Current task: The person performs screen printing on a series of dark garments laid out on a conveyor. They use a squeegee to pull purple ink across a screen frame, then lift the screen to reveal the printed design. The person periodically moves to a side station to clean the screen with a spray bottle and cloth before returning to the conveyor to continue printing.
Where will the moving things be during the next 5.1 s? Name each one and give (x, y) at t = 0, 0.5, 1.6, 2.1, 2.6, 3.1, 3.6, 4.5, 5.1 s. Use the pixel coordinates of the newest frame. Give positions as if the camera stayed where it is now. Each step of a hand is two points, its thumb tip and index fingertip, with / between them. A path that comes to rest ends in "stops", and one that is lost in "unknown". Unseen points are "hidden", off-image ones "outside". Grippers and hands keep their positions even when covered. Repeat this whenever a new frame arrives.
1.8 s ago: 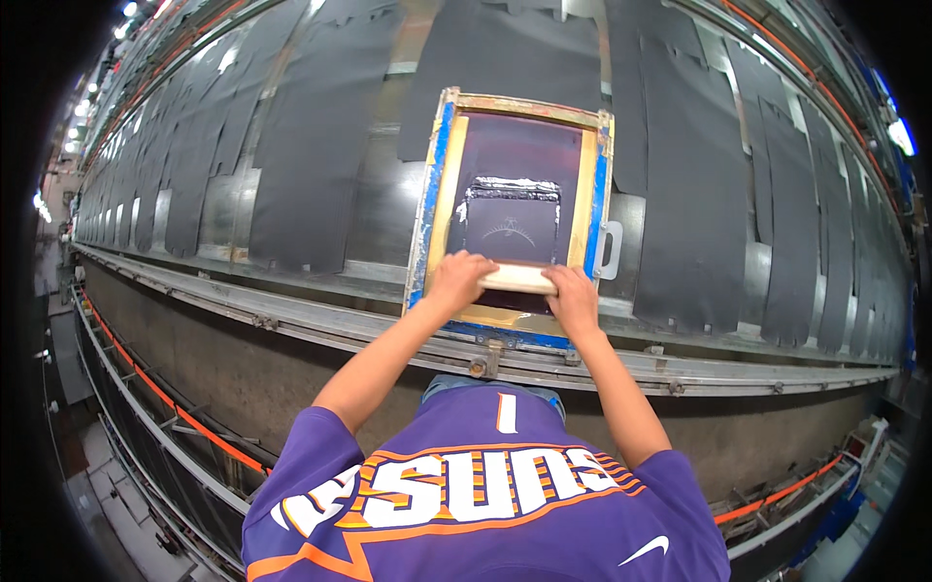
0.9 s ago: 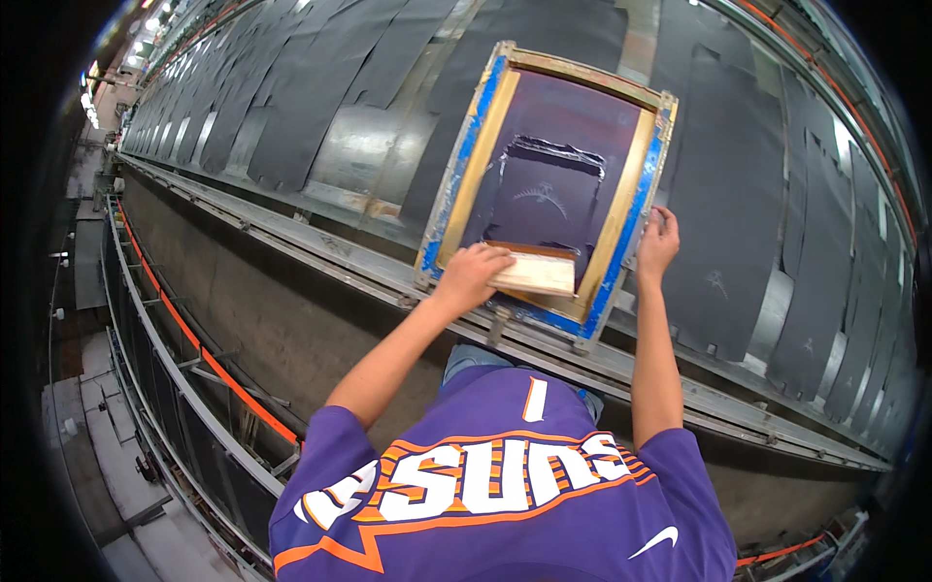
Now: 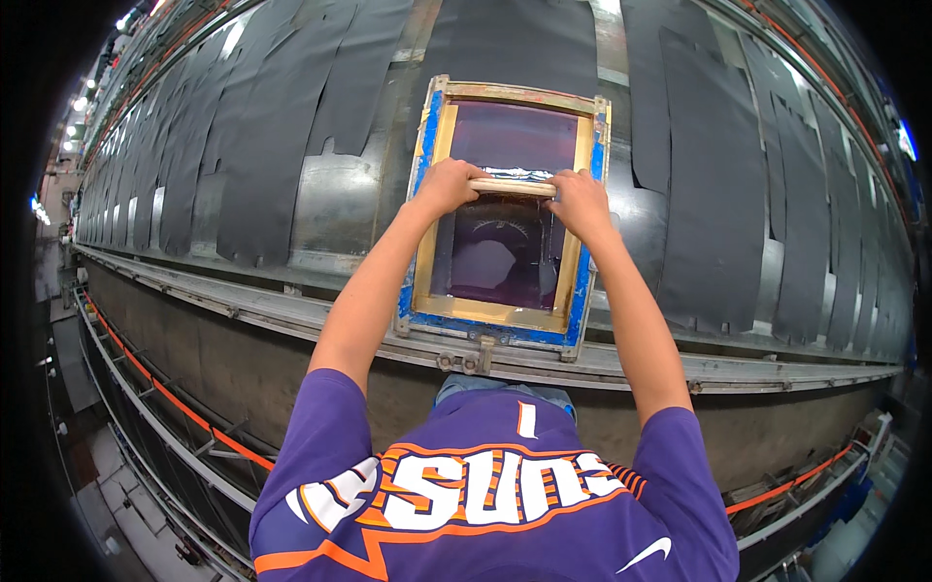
screen printing frame with blue tape: (507, 212) (507, 212) (442, 182) (289, 193) (296, 199) (288, 195) (288, 195) (317, 191) (208, 203)
wooden squeegee: (513, 188) (510, 201) (432, 271) (284, 260) (280, 278) (285, 180) (289, 186) (280, 260) (194, 253)
left hand: (473, 198)/(489, 182) (470, 210)/(487, 194) (401, 290)/(410, 268) (270, 277)/(273, 256) (264, 292)/(265, 273) (270, 196)/(280, 180) (270, 199)/(279, 186) (268, 268)/(272, 256) (188, 265)/(188, 253)
right hand: (551, 205)/(550, 185) (554, 215)/(546, 200) (543, 156)/(554, 155) (340, 177)/(352, 172) (343, 180)/(356, 176) (300, 188)/(303, 168) (307, 194)/(305, 180) (376, 170)/(383, 167) (233, 191)/(238, 188)

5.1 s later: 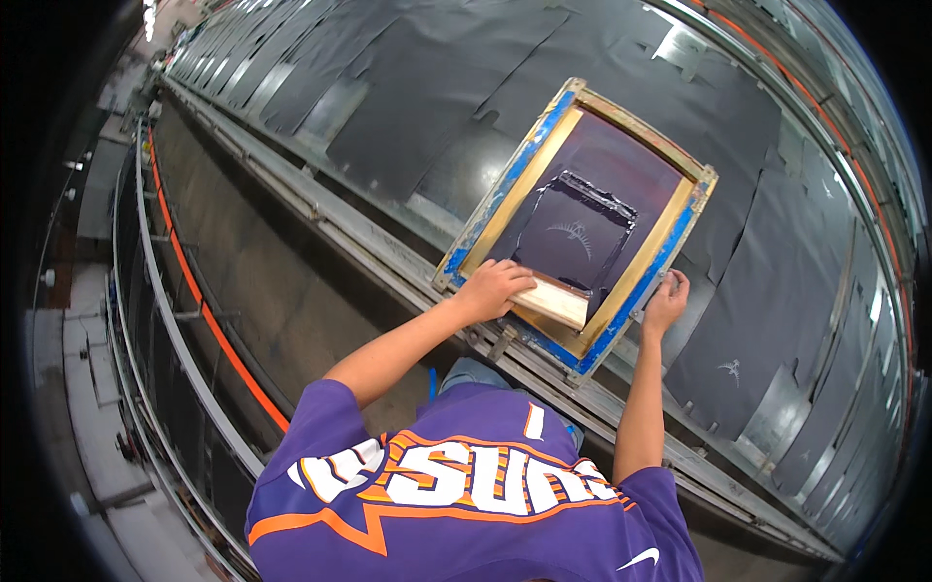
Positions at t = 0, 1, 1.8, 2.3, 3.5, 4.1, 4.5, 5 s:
screen printing frame with blue tape: (582, 226) (571, 223) (562, 228) (576, 216) (413, 136) (413, 136) (413, 136) (426, 138)
wooden squeegee: (549, 298) (556, 260) (548, 286) (535, 286) (424, 119) (432, 118) (389, 182) (375, 180)
left hand: (511, 299)/(534, 287) (526, 239)/(548, 239) (523, 280)/(539, 275) (499, 285)/(515, 274) (400, 119)/(415, 116) (405, 120)/(419, 114) (366, 175)/(380, 168) (353, 185)/(364, 170)
right hand: (672, 276)/(672, 274) (585, 284)/(588, 263) (606, 299)/(616, 280) (674, 242)/(674, 238) (441, 137)/(451, 118) (451, 136)/(452, 122) (414, 193)/(426, 172) (494, 136)/(503, 135)

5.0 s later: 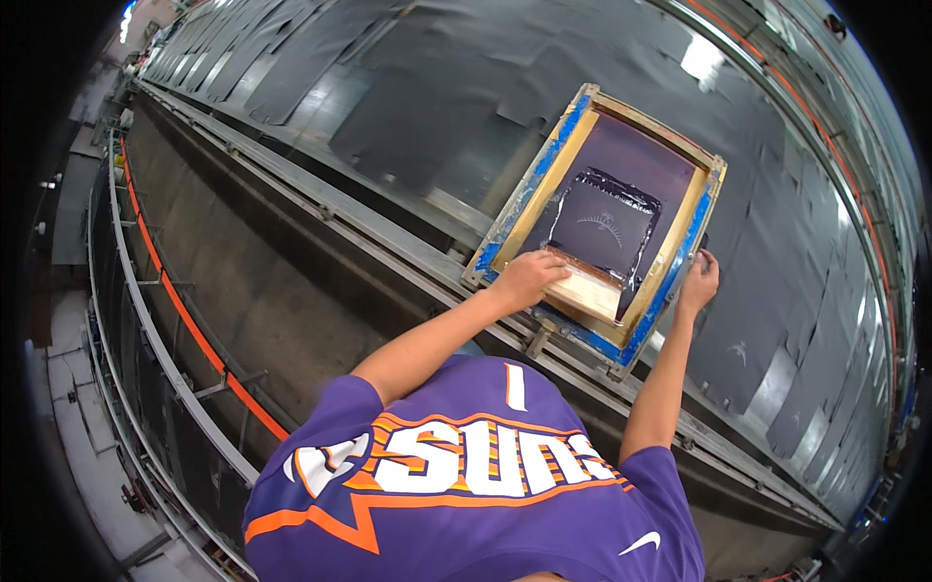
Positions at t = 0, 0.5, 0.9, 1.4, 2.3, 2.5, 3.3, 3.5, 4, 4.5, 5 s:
screen printing frame with blue tape: (603, 223) (442, 132) (434, 138) (434, 132) (434, 132) (441, 140) (314, 87) (316, 89) (306, 87) stops
wooden squeegee: (581, 287) (404, 185) (385, 203) (434, 139) (407, 173) (404, 173) (282, 128) (273, 137) (314, 65) (307, 89) (281, 119)
left hand: (540, 284)/(562, 270) (373, 193)/(391, 178) (360, 198)/(377, 186) (406, 131)/(421, 127) (378, 167)/(395, 159) (378, 176)/(396, 162) (266, 139)/(275, 123) (259, 143)/(268, 131) (302, 69)/(312, 66) (291, 90)/(302, 85) (270, 119)/(280, 113)
right hand: (697, 252)/(699, 249) (523, 155)/(527, 154) (511, 160)/(520, 158) (458, 156)/(457, 140) (469, 173)/(489, 165) (528, 157)/(536, 158) (354, 82)/(360, 82) (354, 85)/(360, 86) (313, 69)/(326, 59) (317, 98)/(319, 88) (294, 125)/(303, 111)

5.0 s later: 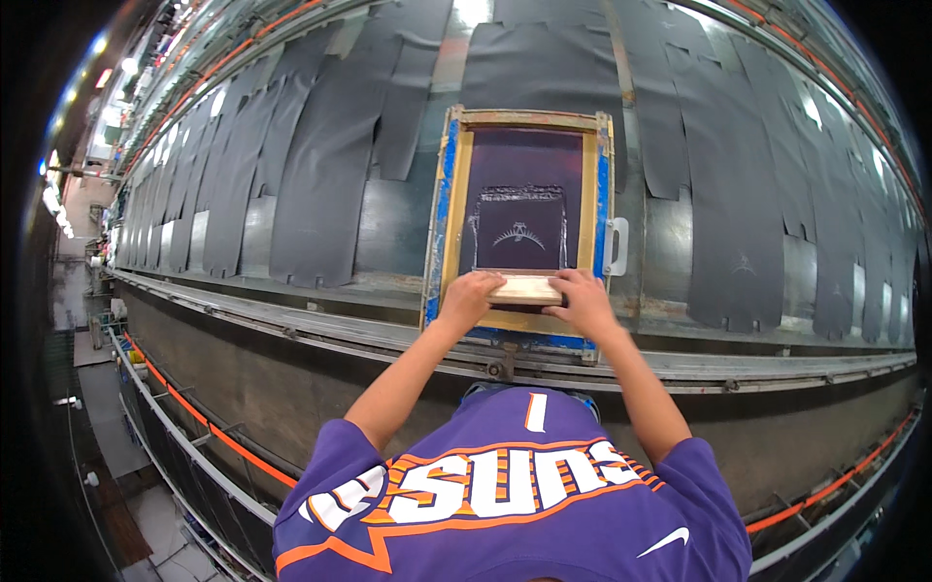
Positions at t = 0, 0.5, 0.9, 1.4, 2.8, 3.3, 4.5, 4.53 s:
screen printing frame with blue tape: (521, 228) (519, 218) (358, 216) (343, 226) (335, 222) (361, 221) (269, 226) (268, 225)
wooden squeegee: (518, 288) (508, 295) (347, 284) (322, 301) (326, 268) (332, 277) (252, 296) (252, 295)
left hand: (486, 291)/(503, 278) (478, 309)/(489, 287) (330, 298)/(334, 277) (306, 306)/(315, 286) (309, 268)/(322, 259) (319, 292)/(324, 271) (243, 298)/(249, 285) (243, 295)/(249, 283)
right hand: (557, 293)/(560, 268) (617, 192)/(619, 192) (426, 195)/(432, 193) (399, 206)/(405, 203) (346, 278)/(338, 260) (417, 203)/(426, 194) (304, 208)/(312, 200) (304, 209)/(312, 202)

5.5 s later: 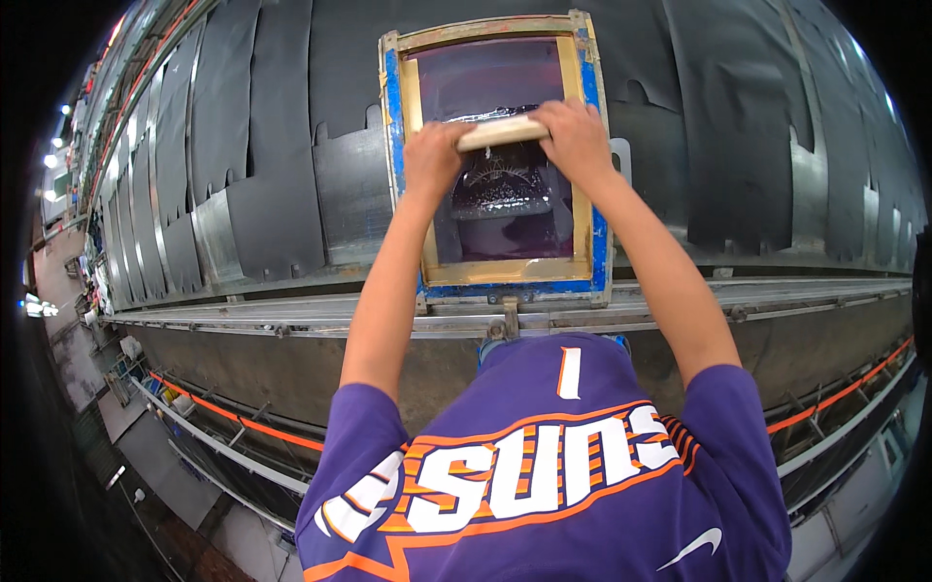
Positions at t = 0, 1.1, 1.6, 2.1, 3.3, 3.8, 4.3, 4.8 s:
screen printing frame with blue tape: (497, 166) (443, 160) (284, 202) (281, 203) (281, 203) (278, 202) (193, 231) (202, 233)
wooden squeegee: (501, 134) (456, 256) (300, 274) (289, 224) (300, 254) (285, 273) (206, 280) (212, 296)
left hand: (451, 146)/(474, 130) (429, 282)/(436, 251) (289, 299)/(285, 274) (272, 240)/(275, 222) (285, 270)/(287, 250) (276, 292)/(268, 269) (201, 296)/(197, 280) (206, 309)/(203, 296)
right hand: (547, 140)/(535, 124) (568, 117)/(569, 111) (348, 163)/(355, 157) (313, 191)/(319, 167) (331, 225)/(335, 201) (319, 150)/(329, 142) (210, 211)/(216, 205) (220, 213)/(223, 206)

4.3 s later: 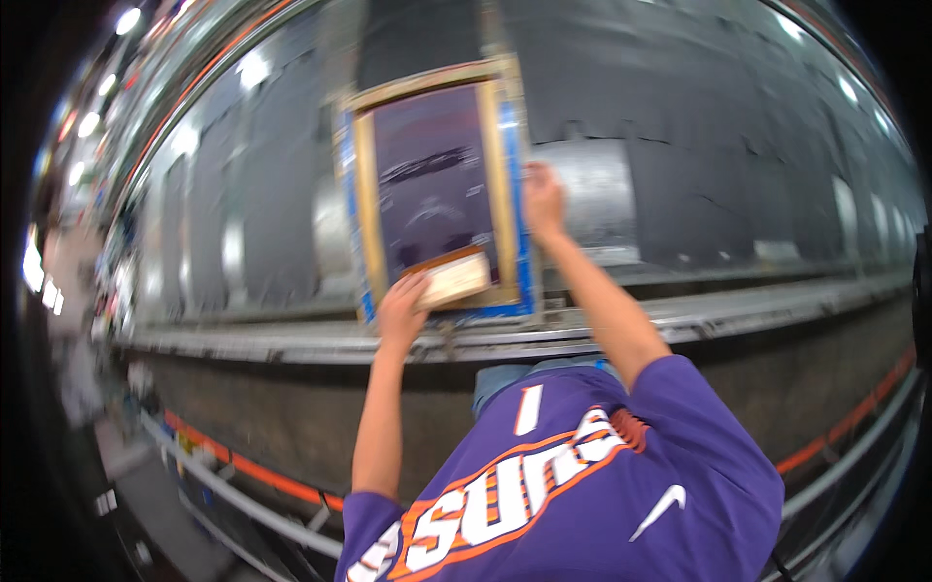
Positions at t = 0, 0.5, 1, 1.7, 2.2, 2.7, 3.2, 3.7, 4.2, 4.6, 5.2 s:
screen printing frame with blue tape: (434, 196) (431, 210) (434, 207) (434, 207) (441, 206) (369, 213) (307, 232) (288, 241) (288, 241) (288, 241) (305, 236)
wooden squeegee: (449, 278) (437, 310) (432, 190) (437, 195) (446, 266) (368, 285) (295, 305) (293, 229) (294, 251) (301, 276) (296, 297)
left hand: (421, 306)/(428, 276) (411, 332)/(422, 307) (403, 210)/(413, 189) (408, 211)/(417, 194) (420, 284)/(428, 261) (355, 307)/(353, 284) (285, 323)/(284, 304) (278, 244)/(283, 229) (278, 259)/(284, 244) (282, 279)/(290, 268) (288, 312)/(286, 292)
right hand: (531, 167)/(527, 165) (515, 181)/(513, 175) (471, 198)/(464, 174) (474, 200)/(463, 184) (533, 180)/(538, 168) (442, 170)/(449, 167) (347, 209)/(355, 203) (295, 229)/(297, 206) (313, 251)/(303, 238) (321, 279)/(313, 263) (343, 197)/(348, 192)

